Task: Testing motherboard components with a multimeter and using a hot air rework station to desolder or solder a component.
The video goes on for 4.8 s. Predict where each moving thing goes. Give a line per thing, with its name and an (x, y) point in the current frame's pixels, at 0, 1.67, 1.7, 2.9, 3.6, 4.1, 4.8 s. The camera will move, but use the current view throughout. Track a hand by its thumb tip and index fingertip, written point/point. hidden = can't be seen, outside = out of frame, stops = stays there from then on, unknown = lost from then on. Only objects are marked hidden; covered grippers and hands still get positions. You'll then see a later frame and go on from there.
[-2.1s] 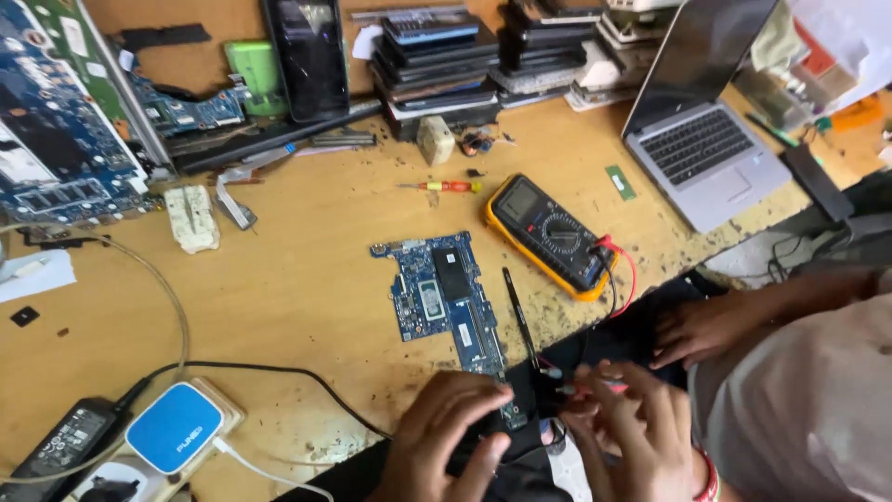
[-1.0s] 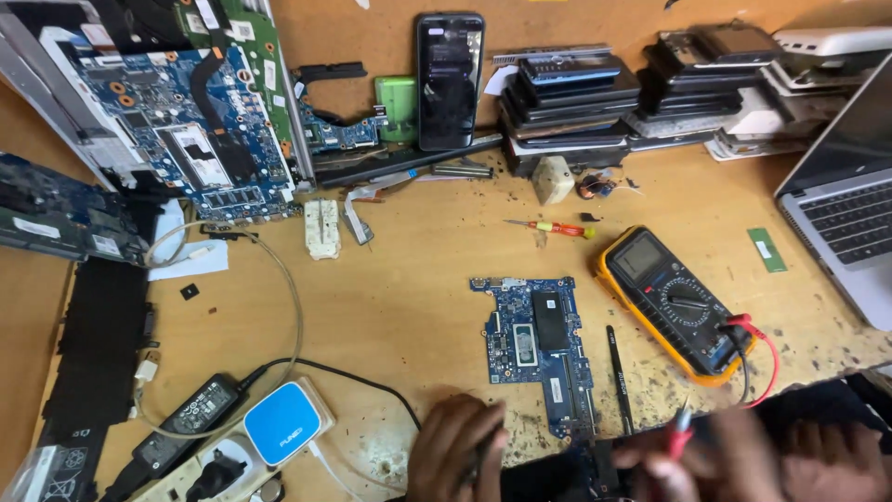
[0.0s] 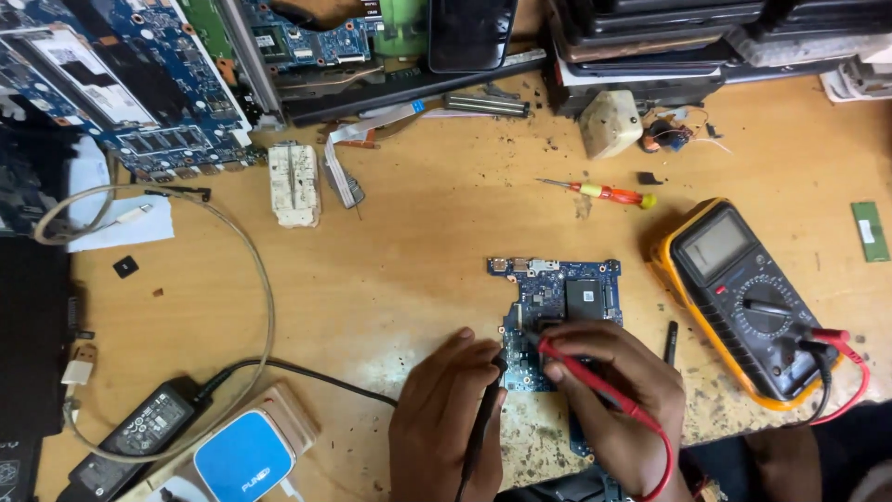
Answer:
red multimeter probe: (584, 374) (569, 381) (569, 381) (584, 353) stops
left hand: (502, 388)/(498, 379) (496, 377)/(495, 365) (496, 377)/(496, 365) (499, 375)/(502, 358) (498, 372)/(501, 365) stops
right hand: (548, 364)/(552, 352) (532, 361)/(534, 358) (532, 361)/(534, 358) (546, 347)/(538, 336) (540, 348)/(534, 343) (549, 345)/(540, 337) (546, 344)/(538, 338)

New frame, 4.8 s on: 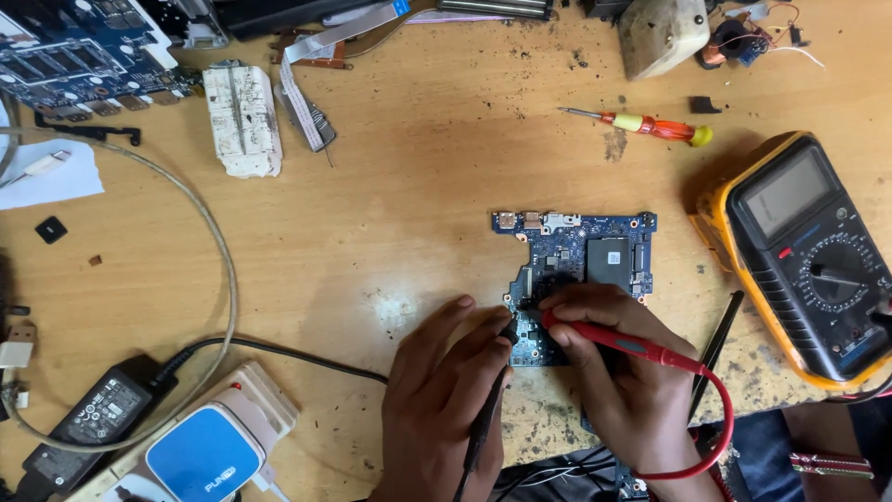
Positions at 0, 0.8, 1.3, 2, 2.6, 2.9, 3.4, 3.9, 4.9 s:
left hand: (508, 363)/(508, 354) (507, 363)/(511, 352) (507, 364)/(511, 351) (503, 356)/(508, 343) (505, 354)/(510, 346) (505, 353)/(510, 344) (508, 355)/(513, 339) (506, 361)/(519, 338) (505, 365)/(521, 339)

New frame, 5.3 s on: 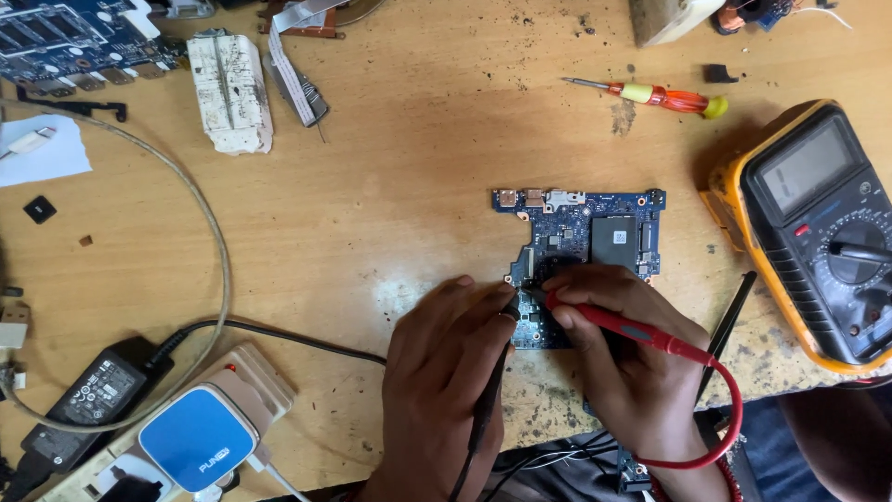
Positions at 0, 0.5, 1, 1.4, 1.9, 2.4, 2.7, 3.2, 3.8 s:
red multimeter probe: (617, 323) (610, 328) (615, 323) (626, 331) (631, 353) (636, 340) (635, 336) stops
black multimeter probe: (492, 381) (492, 382) (491, 382) (490, 393) (455, 486) (523, 409) (528, 391) stops
left hand: (500, 345)/(514, 324) (498, 344)/(513, 326) (502, 344)/(514, 325) (505, 361)/(514, 332) (481, 490)/(489, 431) (524, 499)/(568, 412) (549, 424)/(559, 400) stops
right hand: (563, 309)/(555, 299) (556, 312)/(551, 304) (560, 307)/(553, 299) (564, 314)/(559, 298) (572, 347)/(563, 331) (576, 321)/(583, 308) (584, 320)/(589, 313) (575, 313)/(583, 304) (581, 313)/(586, 310)

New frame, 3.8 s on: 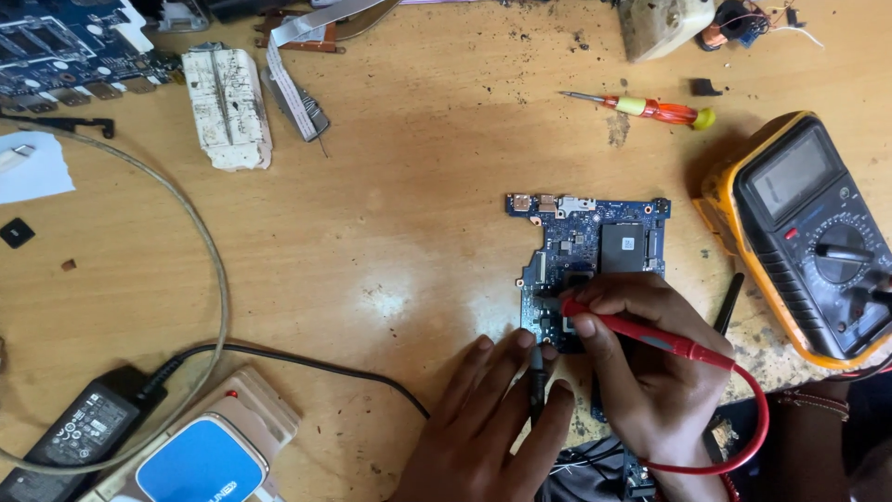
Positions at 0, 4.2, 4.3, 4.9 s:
black tweezers: (726, 312) outside outside outside
small beige flux container: (665, 24) (708, 49) (706, 51) (687, 64)
right hand: (582, 312)/(587, 309) outside/(738, 22) (767, 1)/(738, 9) (745, 11)/(710, 39)

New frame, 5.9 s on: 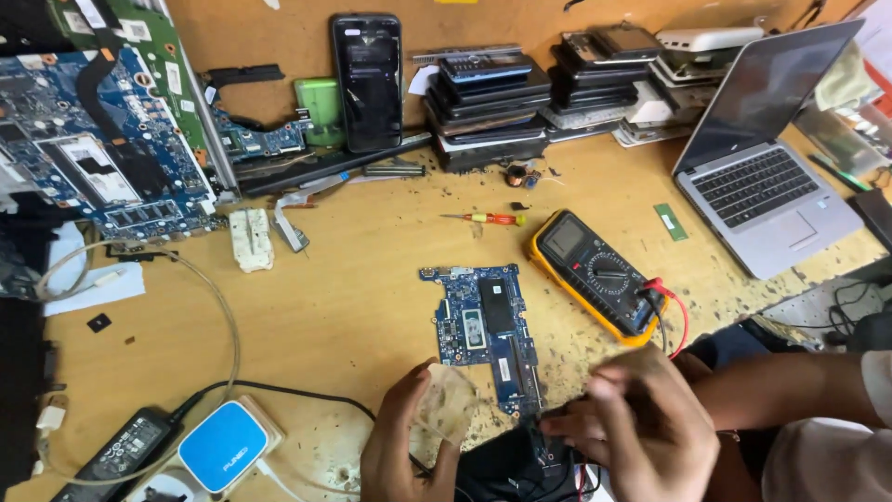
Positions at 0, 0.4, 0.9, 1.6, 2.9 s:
black tweezers: (487, 384) (492, 409) (498, 434) (519, 443) (544, 429)
small beige flux container: (445, 403) (442, 412) (447, 413) (448, 415) (433, 387)
left hand: (453, 424)/(429, 368) (447, 434)/(437, 381) (434, 432)/(439, 388) (429, 428)/(442, 399) (440, 411)/(406, 362)
right hand: (616, 382)/(604, 390) (562, 490)/(554, 447) (564, 469)/(518, 427) (492, 438)/(484, 441) (554, 425)/(539, 409)

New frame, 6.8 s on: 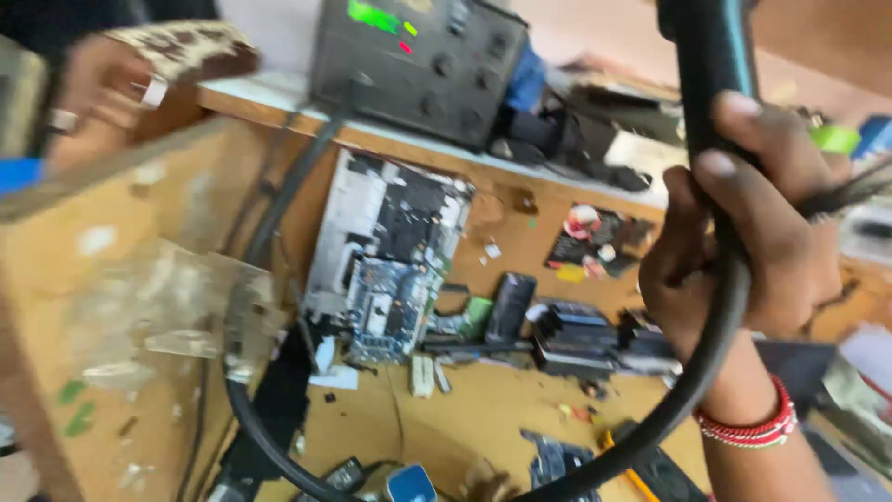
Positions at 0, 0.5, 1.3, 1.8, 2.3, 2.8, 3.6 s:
black tweezers: (842, 197) (704, 467) outside outside (577, 488) (557, 478) (552, 480)
black hot air gun: (714, 84) (661, 424) (546, 418) (536, 428) (542, 419) (532, 415) (534, 416)
left hand: (527, 493)/(509, 454) (595, 489)/(585, 436) (556, 425)/(541, 400) (552, 433)/(535, 405) (551, 427)/(534, 404) (541, 424)/(520, 406) (541, 426)/(523, 407)
right hand: (697, 207)/(731, 204) (627, 478)/(628, 462) outside/(606, 499) outside/(643, 496) outside/(586, 501) (557, 485)/(563, 488) (550, 484)/(556, 487)

